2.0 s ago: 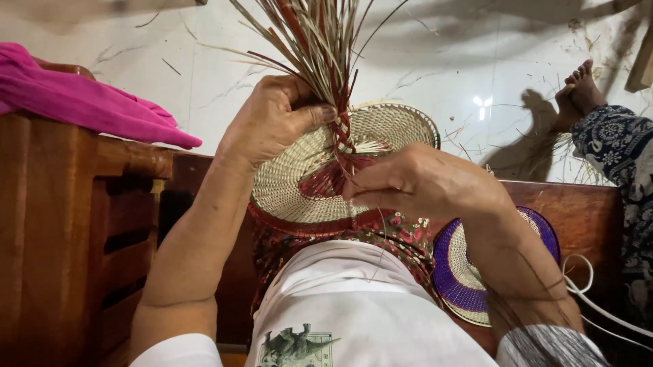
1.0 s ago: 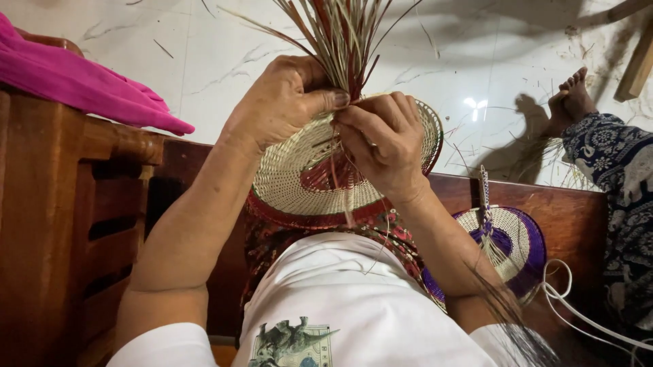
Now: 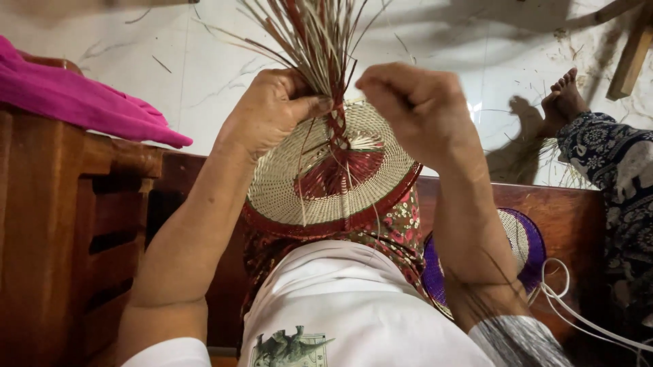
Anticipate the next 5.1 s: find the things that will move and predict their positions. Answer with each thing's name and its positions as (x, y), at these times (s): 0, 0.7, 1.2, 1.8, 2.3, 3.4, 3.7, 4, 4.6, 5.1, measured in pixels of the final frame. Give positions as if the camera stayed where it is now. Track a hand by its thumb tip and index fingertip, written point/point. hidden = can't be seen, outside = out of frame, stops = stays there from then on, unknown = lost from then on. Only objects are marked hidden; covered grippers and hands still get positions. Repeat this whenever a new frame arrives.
left hand: (329, 105)/(332, 95) (337, 106)/(340, 93) (338, 100)/(304, 114) (335, 104)/(328, 108) (336, 103)/(334, 106) (334, 105)/(278, 112) (345, 97)/(336, 83) (340, 103)/(301, 118) (349, 112)/(343, 105) (351, 116)/(350, 80)
right hand: (368, 89)/(359, 85) (351, 107)/(347, 99) (343, 98)/(359, 94) (303, 149)/(297, 125) (294, 175)/(291, 179) (409, 91)/(399, 96) (373, 111)/(374, 91) (351, 112)/(360, 112) (364, 113)/(359, 114) (351, 112)/(348, 110)

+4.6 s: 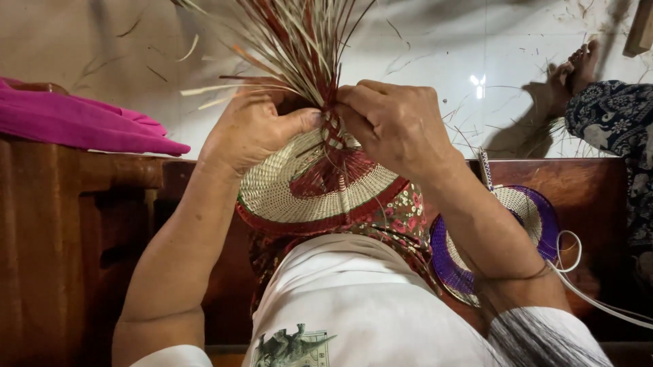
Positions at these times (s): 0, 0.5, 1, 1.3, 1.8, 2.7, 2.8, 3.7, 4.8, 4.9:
red and cream woven straw fan: (332, 158) (325, 160) (326, 150) (348, 170) (344, 173) (326, 137) (319, 136) (324, 158) (329, 149) (327, 149)
left hand: (326, 106)/(320, 99) (327, 110)/(326, 71) outside/(316, 15) outside/(310, 40) outside/(250, 32) (42, 6)/outside (197, 54)/(204, 42) (321, 109)/(320, 100) (317, 100)/(311, 88) (316, 97)/(288, 102)
right hand: (341, 105)/(337, 106) (329, 105)/(327, 103) (328, 97)/(328, 101) (343, 102)/(340, 105) (307, 89)/(296, 88) (310, 65)/(318, 87) (310, 71)/(317, 89) (329, 116)/(320, 112) (327, 56)/(322, 60) (318, 72)/(315, 75)

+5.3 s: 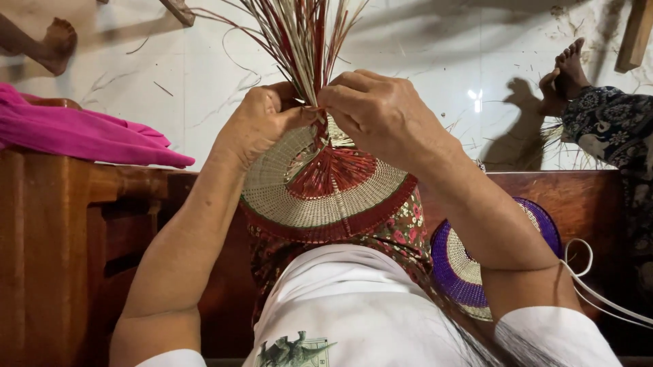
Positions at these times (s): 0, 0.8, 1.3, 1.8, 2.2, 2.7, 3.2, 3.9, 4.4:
left hand: (318, 114)/(315, 110) (324, 121)/(331, 105) (326, 120)/(323, 110) (324, 116)/(315, 118) (337, 120)/(321, 127) (323, 120)/(318, 111) (319, 116)/(302, 121) (320, 119)/(293, 135) (314, 113)/(293, 133)
right hand: (331, 95)/(322, 104) (332, 95)/(330, 90) (328, 105)/(330, 102) (318, 118)/(317, 107) (324, 125)/(327, 126) (332, 125)/(335, 129) (317, 141)/(324, 123) (325, 173)/(325, 175) (319, 180)/(318, 182)

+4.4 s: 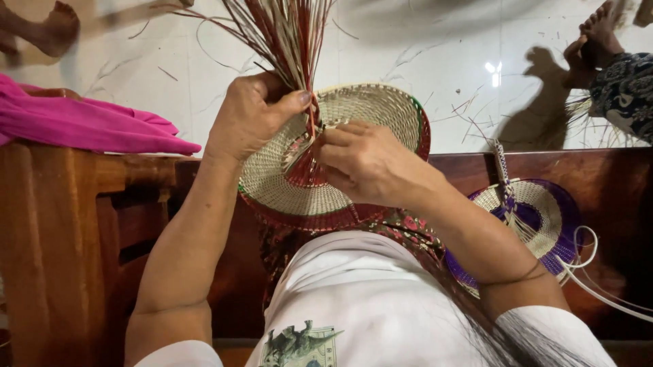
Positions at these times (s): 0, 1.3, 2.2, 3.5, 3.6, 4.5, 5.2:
red and cream woven straw fan: (324, 155) (319, 102) (329, 117) (304, 119) (308, 121) (320, 111) (307, 85)
left hand: (314, 98)/(294, 120) (248, 124)/(235, 111) (256, 163)/(249, 152) (286, 150)/(255, 130) (278, 159)/(256, 139) (279, 147)/(249, 107) (286, 147)/(246, 127)
right hand: (322, 169)/(322, 170) (312, 201)/(303, 192) (315, 140)/(312, 139) (300, 158)/(300, 152) (297, 159)/(298, 155) (290, 148)/(298, 141) (298, 143)/(291, 149)

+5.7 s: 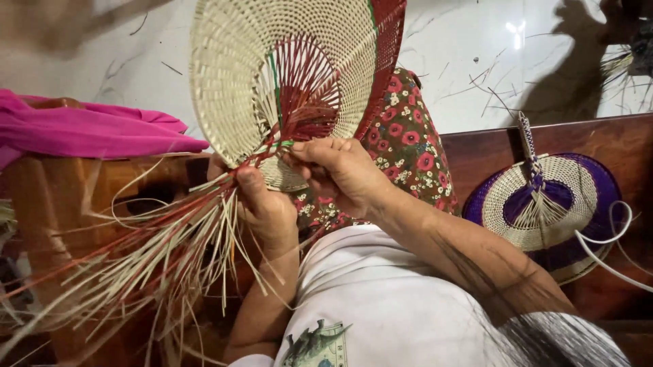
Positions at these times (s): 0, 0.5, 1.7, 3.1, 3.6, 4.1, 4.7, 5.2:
red and cream woven straw fan: (296, 90) (311, 83) (290, 105) (306, 106) (312, 106) (316, 113) (319, 111) (321, 115)
left hand: (253, 158)/(238, 143) (302, 187)/(282, 181) (199, 156)/(199, 138) (237, 160)/(215, 148) (251, 167)/(230, 150) (255, 167)/(236, 153) (258, 173)/(238, 155) (284, 170)/(263, 160)
right hand: (295, 153)/(290, 152) (307, 160)/(303, 161) (467, 150)/(455, 147) (316, 143)/(325, 123) (334, 134)/(342, 127) (329, 142)/(331, 138) (328, 140)/(329, 124) (329, 140)/(327, 138)

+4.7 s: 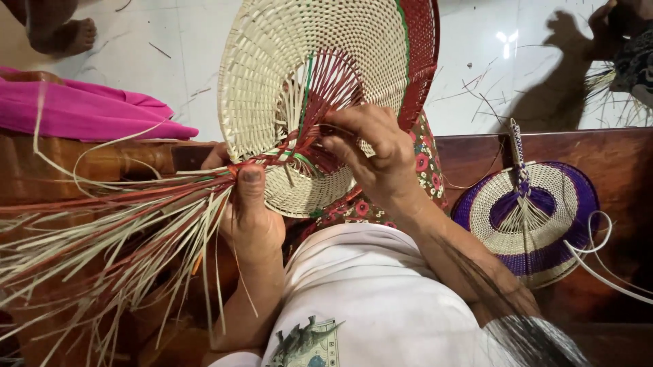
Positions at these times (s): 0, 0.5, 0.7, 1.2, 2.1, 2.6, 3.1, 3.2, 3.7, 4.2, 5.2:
red and cream woven straw fan: (321, 108) (324, 112) (325, 113) (338, 118) (343, 119) (319, 128) (319, 137) (323, 135) (315, 134) (313, 117) (290, 116)
left hand: (257, 168)/(235, 148) (283, 166)/(261, 155) (282, 166)/(261, 156) (296, 168)/(269, 154) (293, 171)/(273, 165) (241, 166)/(222, 148) (237, 177)/(224, 157) (243, 179)/(229, 159) (232, 155)/(217, 141) (240, 131)/(223, 119) (213, 135)/(203, 124)
right hand: (328, 138)/(330, 122) (330, 138)/(328, 135) (329, 141)/(326, 135) (336, 140)/(332, 138) (335, 142)/(335, 139) (420, 105)/(420, 104) (347, 123)/(362, 77) (338, 123)/(347, 83) (418, 67)/(425, 58) (327, 168)/(340, 161) (378, 164)/(371, 166)

